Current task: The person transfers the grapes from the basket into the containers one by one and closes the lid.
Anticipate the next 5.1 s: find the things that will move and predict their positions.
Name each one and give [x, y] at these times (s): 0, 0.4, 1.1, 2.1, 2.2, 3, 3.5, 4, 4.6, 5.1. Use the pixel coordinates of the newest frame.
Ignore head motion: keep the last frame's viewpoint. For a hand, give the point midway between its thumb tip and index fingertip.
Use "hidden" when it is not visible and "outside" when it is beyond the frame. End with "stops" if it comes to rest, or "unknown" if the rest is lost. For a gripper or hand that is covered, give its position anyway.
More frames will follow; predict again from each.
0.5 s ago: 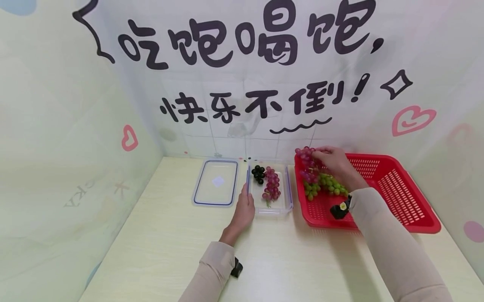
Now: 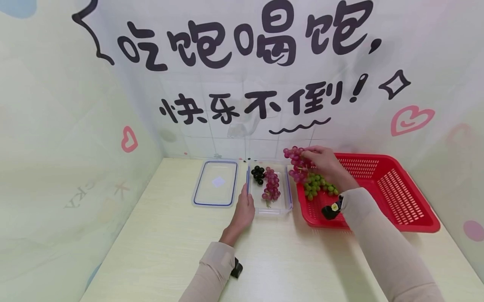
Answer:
red grape bunch: [297, 164] [291, 164] [277, 171] [266, 184] [266, 184] [262, 191] stops
right hand: [295, 151] [288, 153] [275, 159] [262, 172] [262, 173] [257, 180] [256, 183] [258, 181] [266, 171] [292, 162]

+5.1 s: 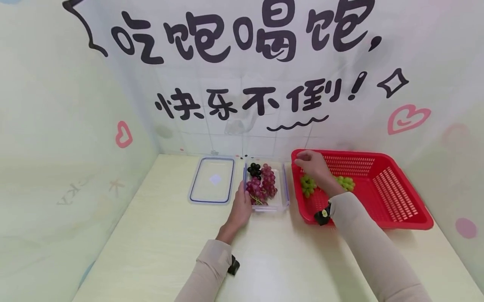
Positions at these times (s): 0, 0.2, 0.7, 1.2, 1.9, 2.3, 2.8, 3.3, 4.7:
green grape bunch: [344, 183] [344, 183] [344, 183] [344, 183] [344, 183] [332, 178] [331, 178] [331, 177] [332, 169]
right hand: [290, 159] [302, 160] [323, 165] [327, 171] unknown

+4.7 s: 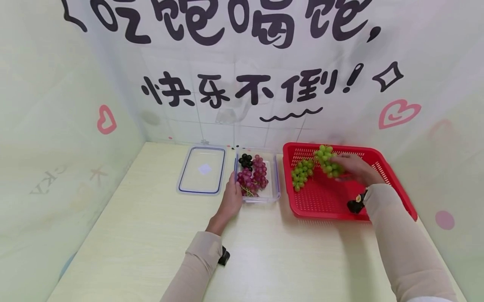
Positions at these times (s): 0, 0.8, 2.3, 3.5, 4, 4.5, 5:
green grape bunch: [328, 162] [318, 152] [293, 149] [274, 151] [267, 152] [262, 156] [260, 157]
right hand: [320, 159] [311, 150] [286, 147] [269, 149] [262, 151] [258, 154] [257, 156]

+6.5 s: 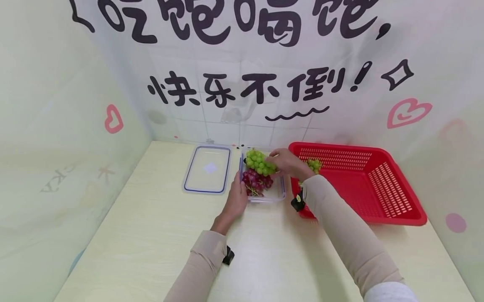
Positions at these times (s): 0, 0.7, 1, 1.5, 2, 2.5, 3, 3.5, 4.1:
green grape bunch: [312, 168] [312, 168] [312, 168] [312, 168] [312, 168] [312, 168] [312, 168] [312, 168] [300, 173]
right hand: [260, 160] [267, 156] [277, 150] [292, 149] [301, 152] [303, 159] [299, 163] stops

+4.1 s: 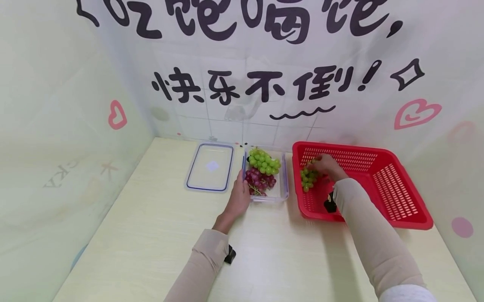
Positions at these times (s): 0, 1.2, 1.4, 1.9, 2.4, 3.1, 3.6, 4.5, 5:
green grape bunch: [309, 176] [309, 175] [310, 175] [310, 174] [311, 172] [312, 168] [313, 165] [318, 153] [316, 149]
right hand: [302, 166] [306, 166] [308, 167] [309, 167] [311, 163] [312, 158] [313, 155] [320, 143] [319, 136]

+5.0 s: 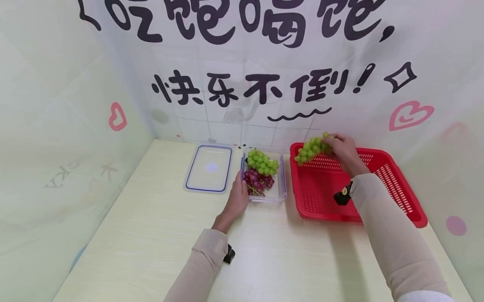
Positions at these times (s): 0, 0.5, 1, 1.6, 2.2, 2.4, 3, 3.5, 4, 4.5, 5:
green grape bunch: [313, 149] [311, 145] [304, 142] [292, 146] [277, 155] [273, 158] [265, 168] [262, 172] [262, 178] stops
right hand: [316, 138] [313, 134] [308, 131] [295, 134] [281, 141] [277, 145] [266, 156] [263, 160] [262, 168] stops

